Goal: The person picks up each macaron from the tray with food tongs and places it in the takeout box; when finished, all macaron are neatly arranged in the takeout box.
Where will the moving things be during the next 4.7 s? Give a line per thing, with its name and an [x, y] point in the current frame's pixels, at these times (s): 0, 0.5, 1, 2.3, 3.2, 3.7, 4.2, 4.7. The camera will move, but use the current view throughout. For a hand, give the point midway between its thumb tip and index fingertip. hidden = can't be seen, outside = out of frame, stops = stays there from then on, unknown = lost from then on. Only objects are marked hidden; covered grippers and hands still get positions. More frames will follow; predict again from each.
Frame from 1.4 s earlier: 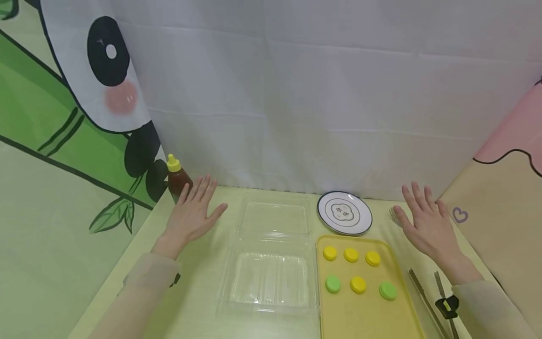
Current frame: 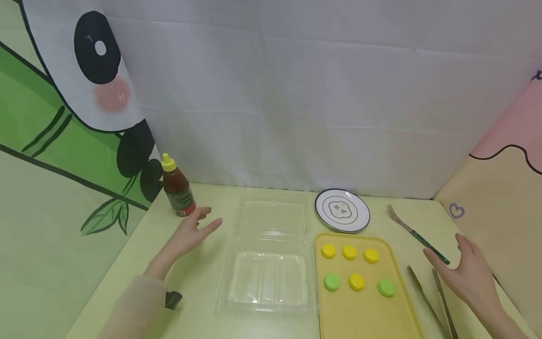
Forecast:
metal food tongs: [435, 305] [435, 305] [435, 305] hidden [418, 266] [401, 268] [398, 270] [397, 270]
left hand: [209, 213] [217, 228] [220, 241] [224, 247] stops
right hand: [434, 242] [437, 271] [429, 292] unknown

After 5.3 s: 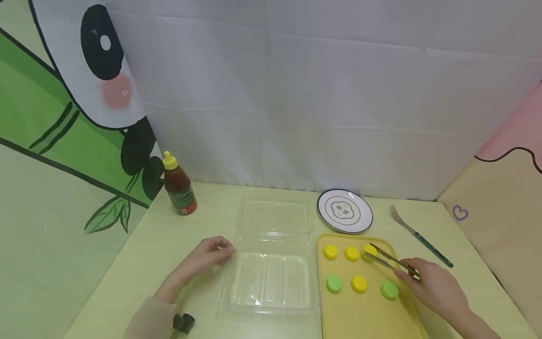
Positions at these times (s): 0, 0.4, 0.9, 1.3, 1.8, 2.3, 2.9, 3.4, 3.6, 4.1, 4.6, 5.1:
metal food tongs: [400, 266] [391, 257] [368, 243] [342, 238] [310, 244] [287, 253] [280, 259] [279, 260] [279, 261] [282, 256] [294, 246] [318, 235]
yellow macaron: [370, 251] [359, 242] [336, 230] [310, 228] [278, 237] [256, 251] [249, 259] stops
right hand: [387, 267] [377, 258] [355, 245] [330, 241] [297, 245] [276, 255] [267, 261] [266, 262] [266, 262] [269, 255] [282, 248] [307, 238]

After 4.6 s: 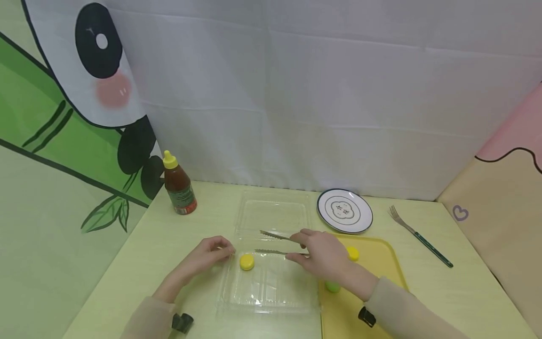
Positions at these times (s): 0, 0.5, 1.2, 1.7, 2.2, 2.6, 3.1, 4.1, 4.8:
metal food tongs: [293, 247] [317, 236] [363, 243] [380, 256] [384, 260] [385, 262] [385, 263] [383, 257] [370, 243]
yellow macaron: [352, 253] [352, 253] [352, 253] [352, 253] [352, 253] [352, 253] [353, 251] [352, 247] [337, 233]
right hand: [281, 248] [306, 238] [351, 244] [366, 256] [371, 262] [373, 265] [372, 265] [371, 259] [359, 247]

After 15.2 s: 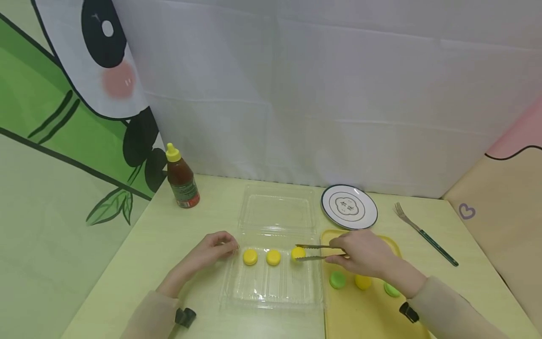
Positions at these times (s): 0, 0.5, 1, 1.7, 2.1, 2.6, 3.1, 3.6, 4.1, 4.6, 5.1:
metal food tongs: [330, 252] [330, 252] [327, 252] [327, 253] [327, 252] [328, 250] [348, 243] [380, 253] [411, 270] [431, 292] [434, 299]
right hand: [327, 258] [326, 257] [323, 258] [323, 259] [322, 259] [322, 257] [340, 249] [372, 258] [404, 278] [422, 300] [424, 304]

